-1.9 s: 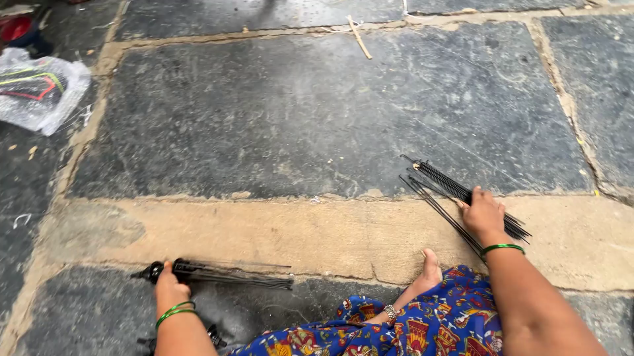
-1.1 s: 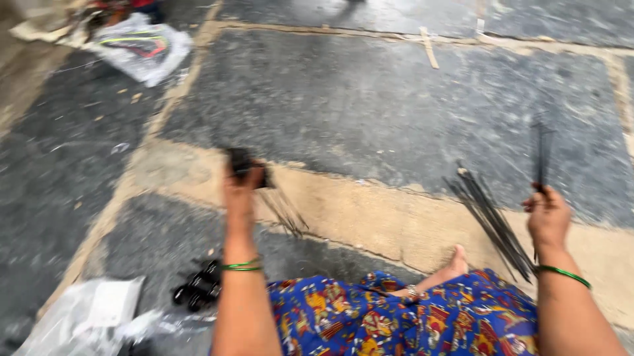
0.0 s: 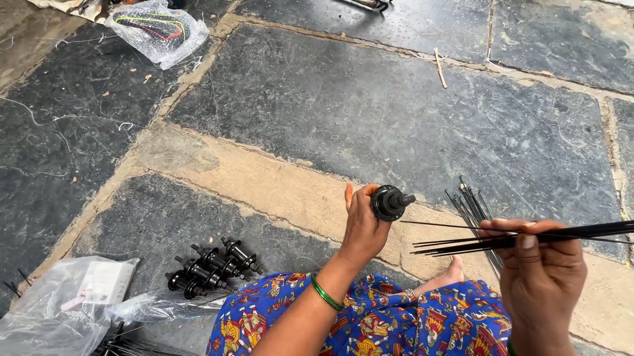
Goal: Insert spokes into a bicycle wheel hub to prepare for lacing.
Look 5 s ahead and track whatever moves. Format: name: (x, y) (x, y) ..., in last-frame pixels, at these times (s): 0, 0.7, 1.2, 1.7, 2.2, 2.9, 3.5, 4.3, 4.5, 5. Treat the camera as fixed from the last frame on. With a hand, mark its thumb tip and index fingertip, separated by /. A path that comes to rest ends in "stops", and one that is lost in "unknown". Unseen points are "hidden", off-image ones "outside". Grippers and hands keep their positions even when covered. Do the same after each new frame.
black bicycle hub with spokes: (386, 204) (398, 201) (397, 203) (397, 202) (406, 211) (404, 212) (395, 204) stops
handful of black spokes: (535, 237) (534, 216) (541, 215) (544, 214) (535, 170) (454, 155) (557, 215) (537, 205) (550, 210) (575, 221)
left hand: (393, 210)/(381, 190) (396, 214)/(389, 186) (397, 215)/(385, 186) (397, 214)/(385, 185) (406, 225)/(401, 192) (405, 231)/(401, 196) (397, 223)/(396, 187) stops
right hand: (527, 233)/(524, 231) (499, 221)/(494, 214) (508, 214)/(505, 214) (515, 209)/(512, 209) (491, 196)/(490, 194) (450, 188)/(444, 185) (560, 194)/(553, 194) (533, 190)/(529, 191) (526, 198)/(519, 200) (546, 210)/(537, 209)

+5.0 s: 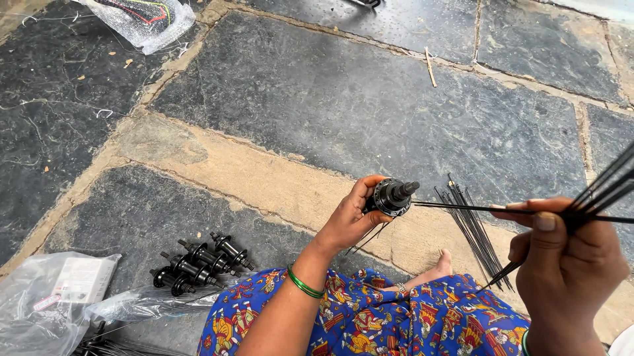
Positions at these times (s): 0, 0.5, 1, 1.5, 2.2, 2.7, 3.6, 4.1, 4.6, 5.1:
black bicycle hub with spokes: (389, 198) (392, 200) (386, 202) (389, 205) (388, 210) (385, 219) (389, 195) (383, 188) stops
handful of black spokes: (573, 217) (524, 182) (581, 205) (552, 190) (406, 176) (406, 176) (426, 156) (518, 203) (527, 198) (528, 207)
left hand: (393, 220)/(390, 181) (392, 222)/(390, 183) (376, 212)/(388, 184) (379, 218)/(392, 187) (374, 217)/(394, 191) (365, 209)/(396, 201) (397, 212)/(378, 187) (381, 200)/(371, 181) stops
right hand: (544, 206)/(536, 204) (507, 196)/(495, 190) (554, 204)/(540, 203) (520, 197)/(511, 197) (415, 209)/(421, 201) (391, 213)/(383, 200) (396, 186)/(395, 176) (613, 194)/(593, 191) (532, 193)/(542, 184) (525, 197)/(528, 198)

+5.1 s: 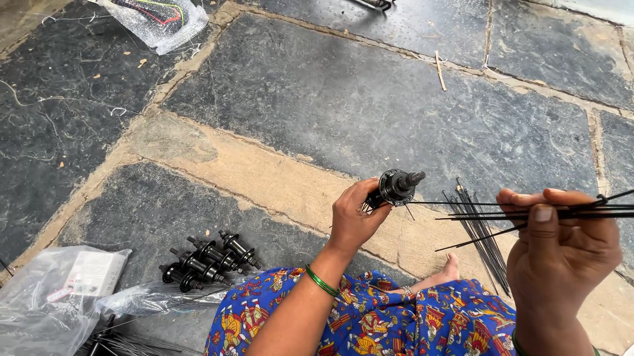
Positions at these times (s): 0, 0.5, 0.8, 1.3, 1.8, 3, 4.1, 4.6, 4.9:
black bicycle hub with spokes: (393, 190) (398, 194) (396, 193) (398, 196) (390, 195) (394, 199) (400, 210) stops
handful of black spokes: (545, 213) (459, 176) (550, 216) (524, 200) (429, 193) (537, 198) hidden hidden hidden
left hand: (390, 204)/(380, 182) (395, 209)/(387, 186) (393, 206)/(385, 184) (396, 210)/(389, 187) (389, 209)/(386, 187) (392, 213)/(389, 189) (393, 224)/(399, 199) stops
right hand: (542, 203)/(545, 203) (449, 203)/(443, 185) (530, 214)/(526, 204) (496, 196)/(496, 186) (434, 221)/(432, 202) (537, 187)/(543, 180) unknown

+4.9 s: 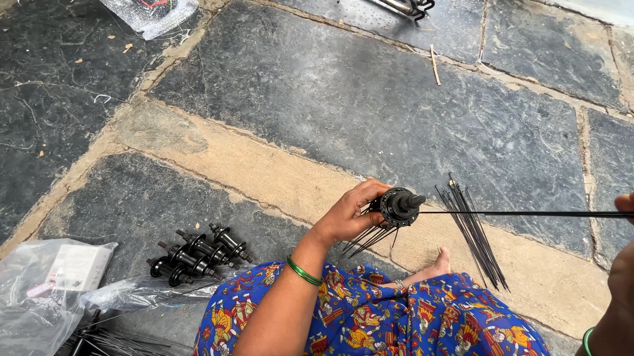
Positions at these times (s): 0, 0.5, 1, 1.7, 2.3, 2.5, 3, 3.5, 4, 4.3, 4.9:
black bicycle hub with spokes: (396, 208) (402, 218) (392, 216) (397, 194) (388, 188) (391, 189) (395, 192) (399, 197) (399, 197) (400, 197) (409, 199)
handful of black spokes: hidden (527, 160) (485, 159) (418, 152) (462, 186) (544, 175) (535, 194) (479, 163) (524, 202) (474, 243) hidden
left hand: (389, 221)/(397, 196) (391, 231)/(400, 203) (380, 230)/(398, 204) (414, 217)/(388, 180) (388, 200)/(375, 175) (388, 202)/(376, 177) (393, 205)/(383, 180) (397, 210)/(391, 186) (398, 209)/(389, 184) (398, 212)/(389, 186) (408, 213)/(399, 187)

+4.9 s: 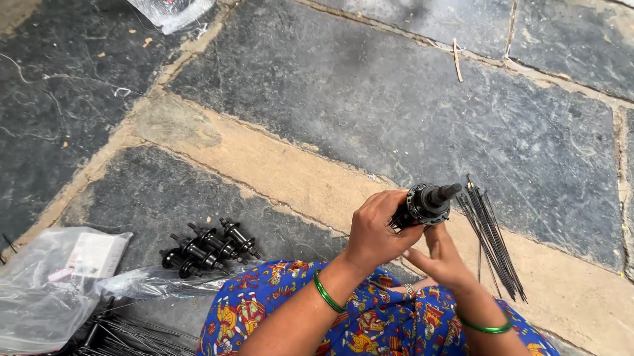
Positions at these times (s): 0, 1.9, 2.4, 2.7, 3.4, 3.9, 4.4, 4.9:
black bicycle hub with spokes: (423, 206) (424, 205) (427, 206) (435, 216) (421, 194) (430, 189) (433, 180) (436, 164)
left hand: (421, 221)/(412, 193) (425, 222)/(415, 202) (424, 223)/(415, 201) (428, 232)/(425, 206) (420, 216)/(410, 188) (437, 211)/(424, 181) (448, 202)/(428, 181) (424, 229)/(418, 237)
right hand: (405, 253)/(416, 203) (593, 250)/(613, 216) (599, 275)/(601, 246) unknown

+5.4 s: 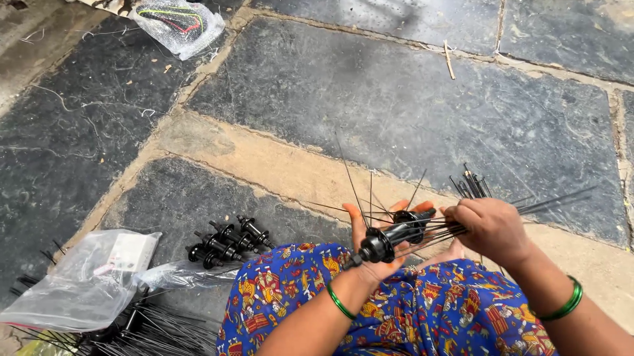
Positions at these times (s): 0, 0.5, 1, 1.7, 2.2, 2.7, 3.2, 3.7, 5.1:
black bicycle hub with spokes: (394, 234) (412, 209) (407, 186) (408, 259) (403, 235) (420, 189) (394, 227) (401, 229) (345, 161)
left hand: (343, 204)/(415, 202) (364, 210)/(411, 230) (359, 231)/(407, 247) (349, 202)/(370, 202) (379, 236)/(406, 244) (360, 220)/(430, 237) (317, 208)/(376, 189) (319, 171)/(333, 178) (400, 107)/(396, 98)
right hand: (445, 217)/(458, 219) (458, 211)/(464, 209) (463, 190)/(465, 190) (451, 213)/(458, 219) (433, 188)/(438, 187) (482, 148)/(481, 154) (454, 182)/(462, 191) (465, 204)/(466, 213) (392, 211)/(400, 198)

